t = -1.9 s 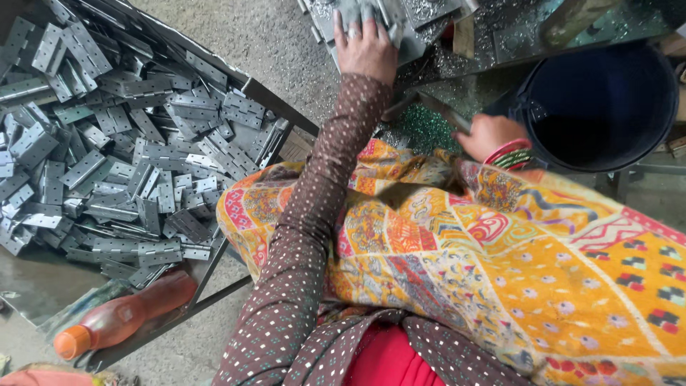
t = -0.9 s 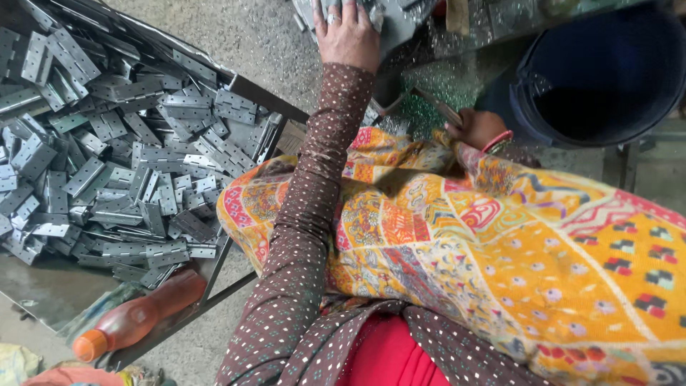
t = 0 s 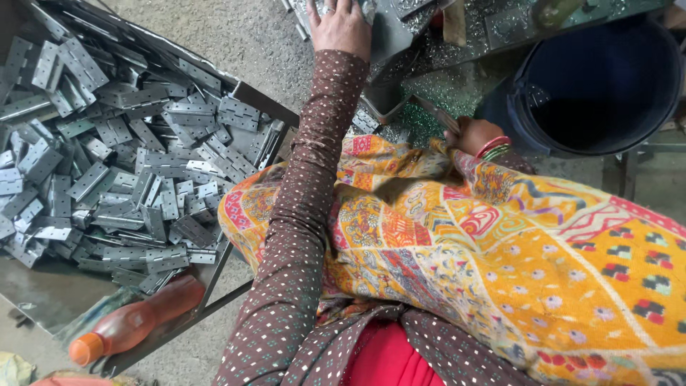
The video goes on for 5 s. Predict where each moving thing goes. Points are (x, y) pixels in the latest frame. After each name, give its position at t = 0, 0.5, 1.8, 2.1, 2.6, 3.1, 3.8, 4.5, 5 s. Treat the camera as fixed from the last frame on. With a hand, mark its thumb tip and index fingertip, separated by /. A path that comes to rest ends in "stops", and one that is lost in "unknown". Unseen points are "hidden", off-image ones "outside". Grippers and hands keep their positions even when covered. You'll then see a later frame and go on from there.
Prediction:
metal machine lever handle: (434, 112) (440, 108) (442, 113) (441, 108) (440, 110) (442, 106) (441, 110) (442, 104) (452, 117)
steel butt hinge: (396, 36) (410, 50) (389, 15) (391, 13) (395, 17) (386, 15) (381, 12) hidden hidden
left hand: (365, 16)/outside (392, 69)/(389, 57) (389, 47)/(375, 27) (395, 41)/(378, 29) (392, 44)/(377, 30) (385, 34)/(375, 15) (376, 28)/(369, 6) (372, 21)/(366, 9) unknown
right hand: (447, 132)/(462, 128) (450, 132)/(472, 129) (451, 135)/(469, 134) (453, 134)/(470, 133) (448, 134)/(464, 132) (457, 132)/(476, 127) (455, 135)/(473, 131) (459, 132)/(477, 128) (450, 136)/(473, 137)

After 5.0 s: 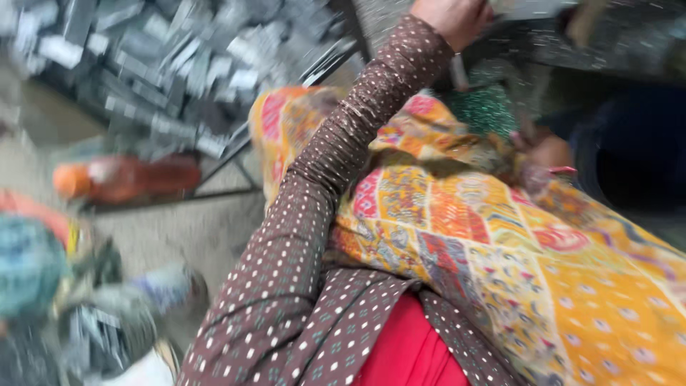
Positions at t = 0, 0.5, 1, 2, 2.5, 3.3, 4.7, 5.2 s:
metal machine lever handle: (522, 116) (516, 98) (531, 96) (511, 99) (510, 99) (502, 106) (505, 105) (510, 99)
steel butt hinge: hidden hidden (255, 30) outside outside outside hidden outside
right hand: (512, 135)/(533, 144) (512, 130)/(541, 140) (522, 125)/(548, 136) (509, 133)/(531, 139) (512, 130)/(531, 133) (505, 132)/(524, 135) (510, 128)/(524, 134) (513, 131)/(533, 136)

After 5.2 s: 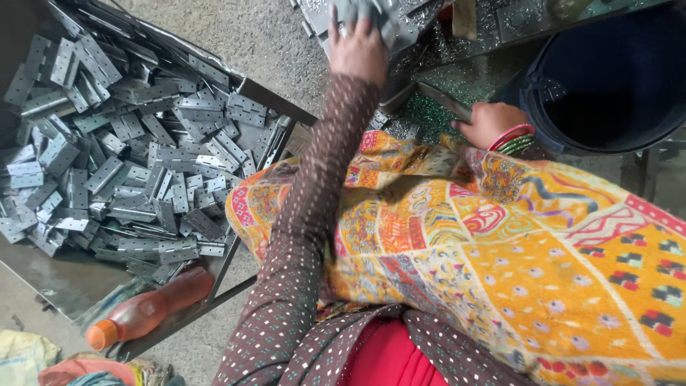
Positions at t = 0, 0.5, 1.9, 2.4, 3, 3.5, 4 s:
steel butt hinge: (384, 15) (377, 14) (387, 5) (385, 12) outside (375, 4) hidden
left hand: (387, 34)/(375, 20) (384, 32)/(376, 25) (388, 35)/(374, 18) (382, 27)/(371, 8) (378, 18)/(368, 3) (379, 20)/(368, 4) (351, 47)/(347, 47)

